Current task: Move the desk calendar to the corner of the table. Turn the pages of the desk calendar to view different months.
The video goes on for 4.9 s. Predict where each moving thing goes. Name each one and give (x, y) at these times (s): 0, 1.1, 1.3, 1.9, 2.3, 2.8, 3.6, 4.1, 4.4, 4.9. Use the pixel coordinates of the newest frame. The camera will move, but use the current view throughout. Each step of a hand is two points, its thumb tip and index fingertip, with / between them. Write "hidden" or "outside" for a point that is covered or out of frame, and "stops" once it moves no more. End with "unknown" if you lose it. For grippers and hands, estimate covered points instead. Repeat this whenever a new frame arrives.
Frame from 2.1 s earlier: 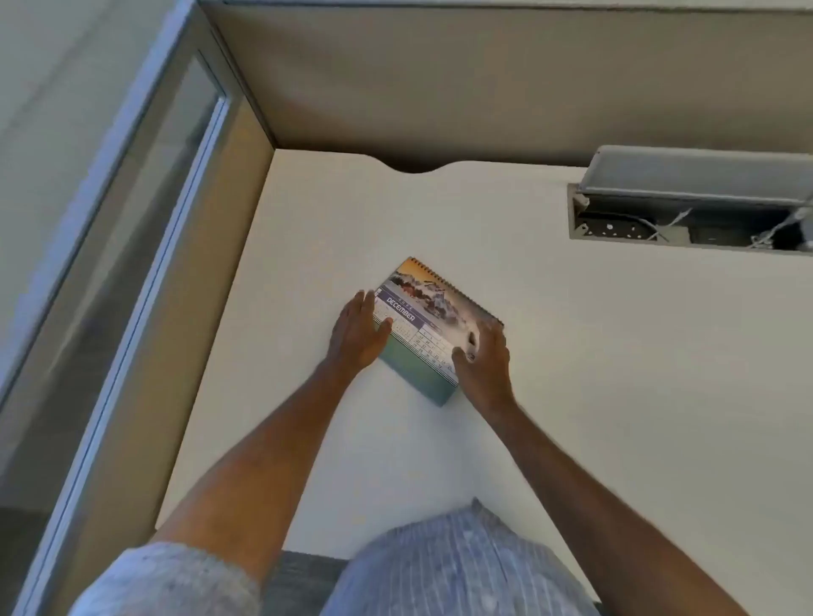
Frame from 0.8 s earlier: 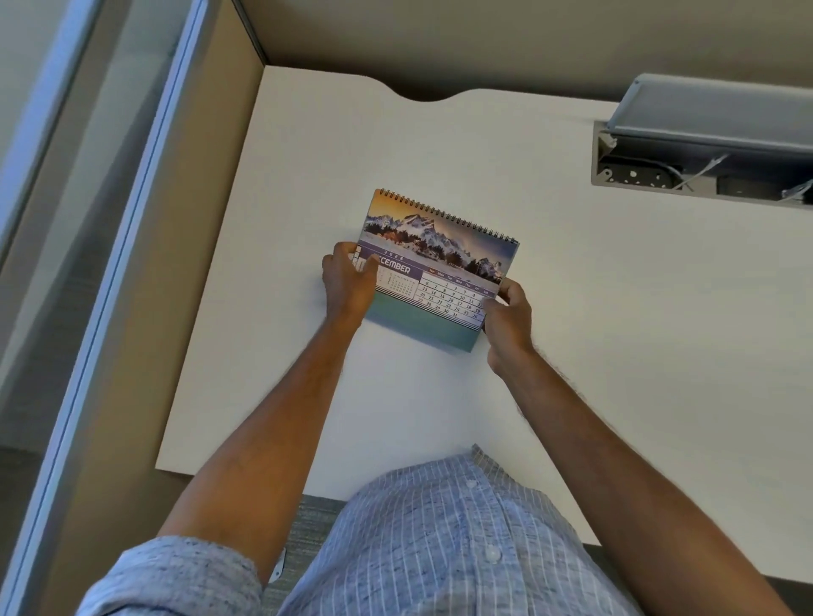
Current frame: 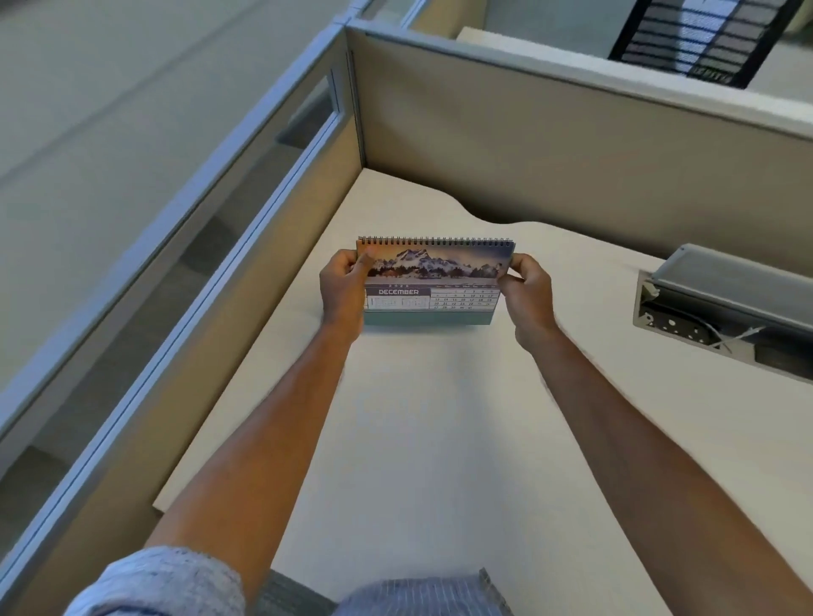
spiral-bound desk calendar: (432, 281) (412, 225) (412, 224) (412, 227) (412, 226) (411, 223) (411, 222) (417, 231) stops
left hand: (370, 251)/(368, 263) (349, 212)/(349, 215) (349, 201)/(342, 207) (348, 193)/(344, 209) (347, 193)/(342, 208) (350, 194)/(340, 202) (351, 203)/(356, 195) (347, 210)/(355, 201) (343, 211)/(352, 203) (337, 205)/(339, 202)
right hand: (503, 280)/(496, 267) (470, 205)/(468, 204) (482, 193)/(477, 199) (474, 182)/(467, 206) (475, 179)/(471, 192) (456, 176)/(460, 168) (472, 192)/(468, 185) (475, 215)/(465, 203) (479, 215)/(463, 203) (470, 213)/(485, 206)

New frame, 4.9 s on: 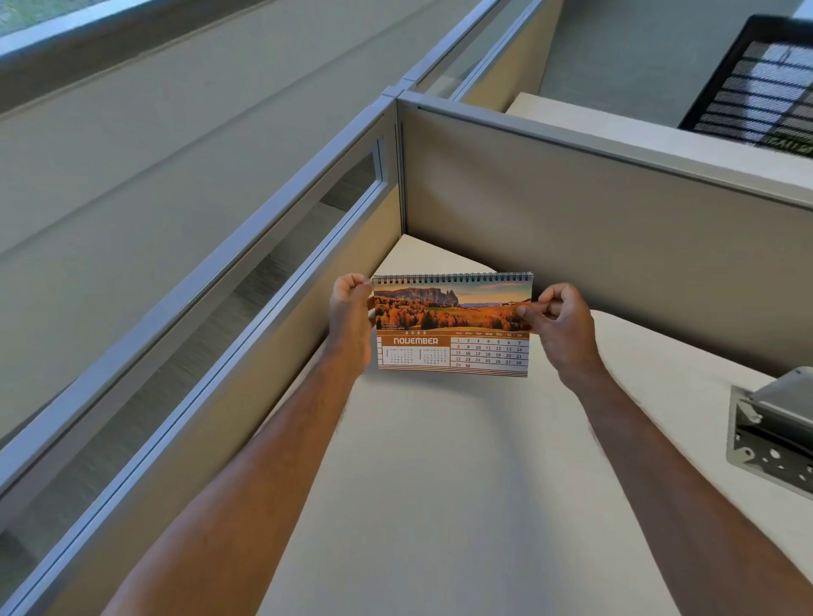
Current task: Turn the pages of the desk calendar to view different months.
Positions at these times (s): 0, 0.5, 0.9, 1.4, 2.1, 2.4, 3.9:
left hand: (366, 288)/(369, 287) (378, 278)/(380, 283) (378, 279)/(381, 283) (377, 279)/(380, 284) (377, 281)/(380, 287) (378, 281)/(378, 284) (374, 287)/(385, 281)
right hand: (521, 308)/(540, 303) (524, 310)/(532, 299) (542, 266)/(528, 290) (521, 266)/(512, 298) (514, 278)/(511, 282) (509, 269)/(513, 265) (533, 305)/(518, 292)

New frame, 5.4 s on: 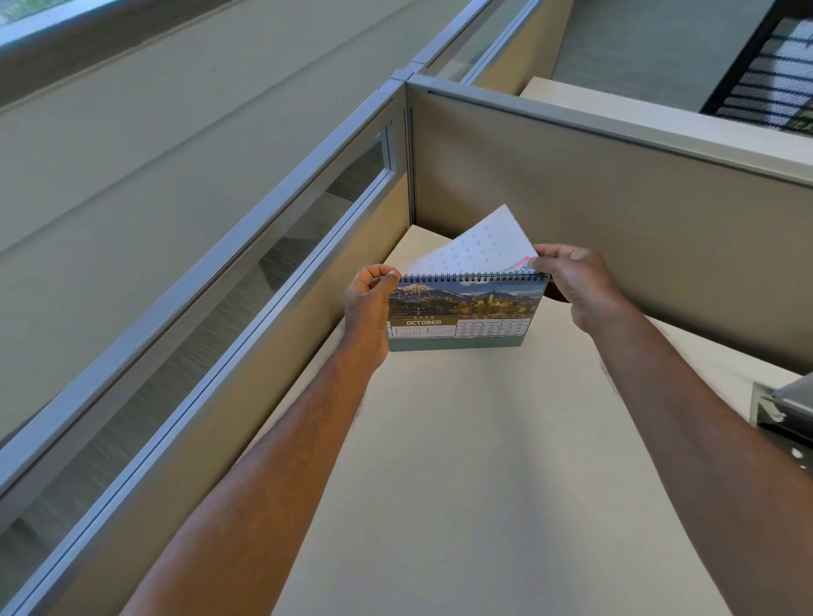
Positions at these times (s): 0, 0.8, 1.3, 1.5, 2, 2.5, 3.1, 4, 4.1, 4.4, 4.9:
left hand: (390, 272)/(393, 276) (392, 272)/(396, 270) (391, 278)/(397, 274) (389, 289)/(395, 276) (386, 277)/(390, 275) (396, 265)/(385, 273) (391, 268)/(391, 273) stops
right hand: (531, 265)/(526, 256) (541, 261)/(536, 255) (543, 280)/(533, 269) (551, 289)/(530, 281) (535, 293)/(526, 282) (549, 297)/(539, 294) (533, 259)/(529, 284) (528, 269)/(526, 277) (524, 268)/(527, 266) (524, 263)/(530, 263) (541, 252)/(539, 258)

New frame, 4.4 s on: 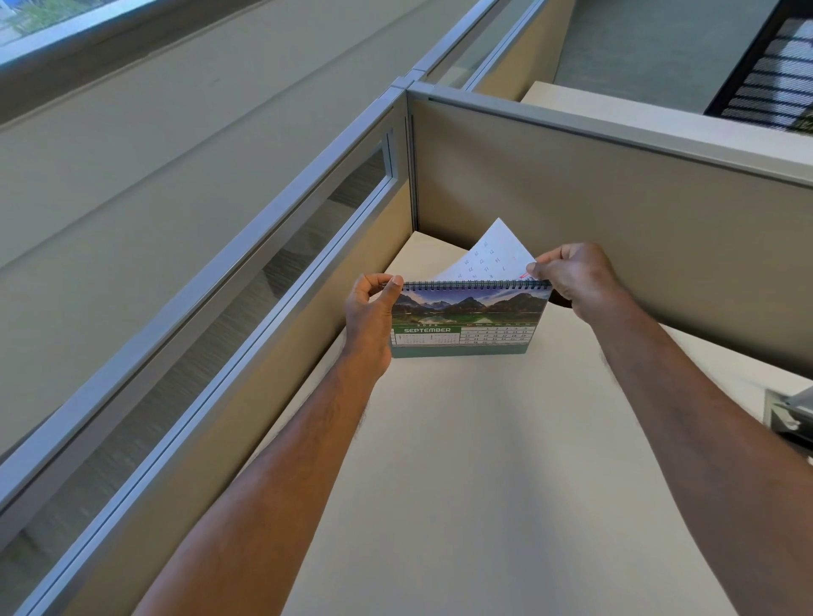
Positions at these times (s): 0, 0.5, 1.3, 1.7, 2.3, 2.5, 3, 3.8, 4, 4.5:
left hand: (394, 280)/(393, 284) (395, 279)/(387, 277) (394, 290)/(400, 285) (383, 300)/(394, 291) (392, 273)/(391, 284) stops
right hand: (528, 270)/(534, 269) (545, 259)/(542, 265) (536, 292)/(532, 276) (552, 307)/(532, 285) (568, 299)/(555, 293) (557, 271)/(545, 292) (533, 273)/(528, 303) (532, 274)/(528, 289) (522, 271)/(528, 269) (531, 267)/(538, 270)

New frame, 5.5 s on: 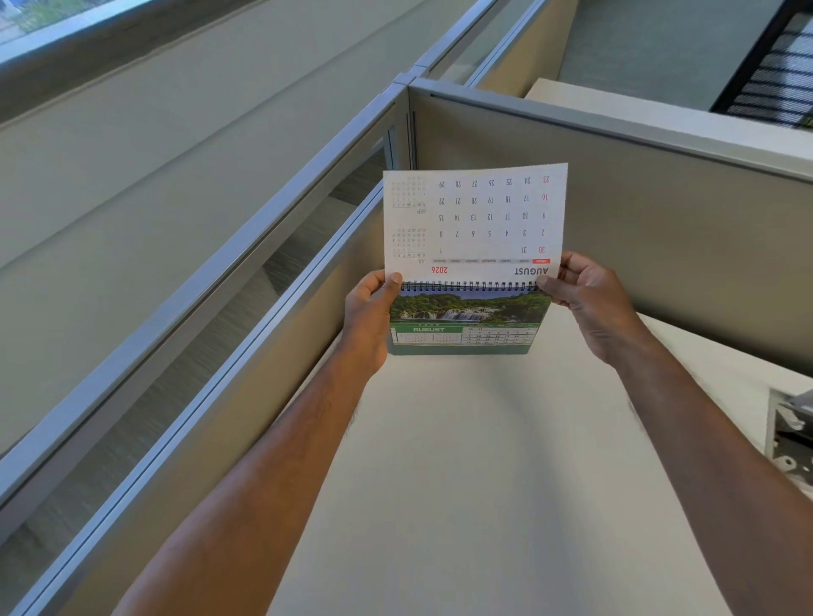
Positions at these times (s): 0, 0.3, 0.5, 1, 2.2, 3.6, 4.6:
spiral-bound desk calendar: (466, 312) (466, 316) (474, 326) (465, 316) (466, 315) (469, 312) (472, 331)
left hand: (395, 281)/(402, 281) (396, 288)/(401, 283) (389, 300)/(398, 289) (392, 273)/(378, 292) (392, 271)/(387, 282) (392, 278)/(394, 276) (392, 297)/(399, 288)
right hand: (538, 284)/(535, 262) (539, 291)/(534, 279) (551, 308)/(537, 293) (555, 303)/(535, 294) (536, 268)/(536, 294) (540, 255)/(542, 251) (553, 302)/(532, 290)

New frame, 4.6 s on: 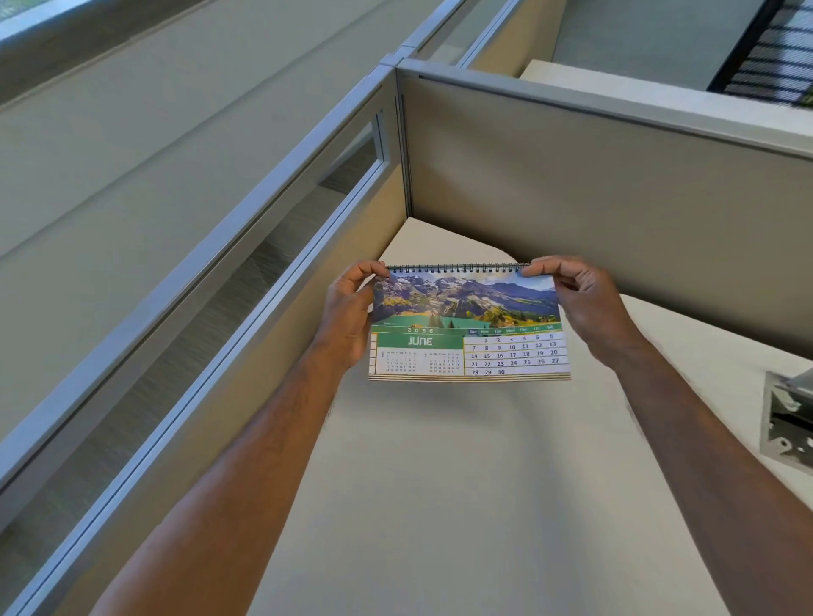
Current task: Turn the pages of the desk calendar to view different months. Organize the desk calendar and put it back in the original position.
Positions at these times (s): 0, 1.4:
spiral-bound desk calendar: (466, 320) (457, 302)
right hand: (548, 288)/(526, 277) (525, 270)/(517, 255)

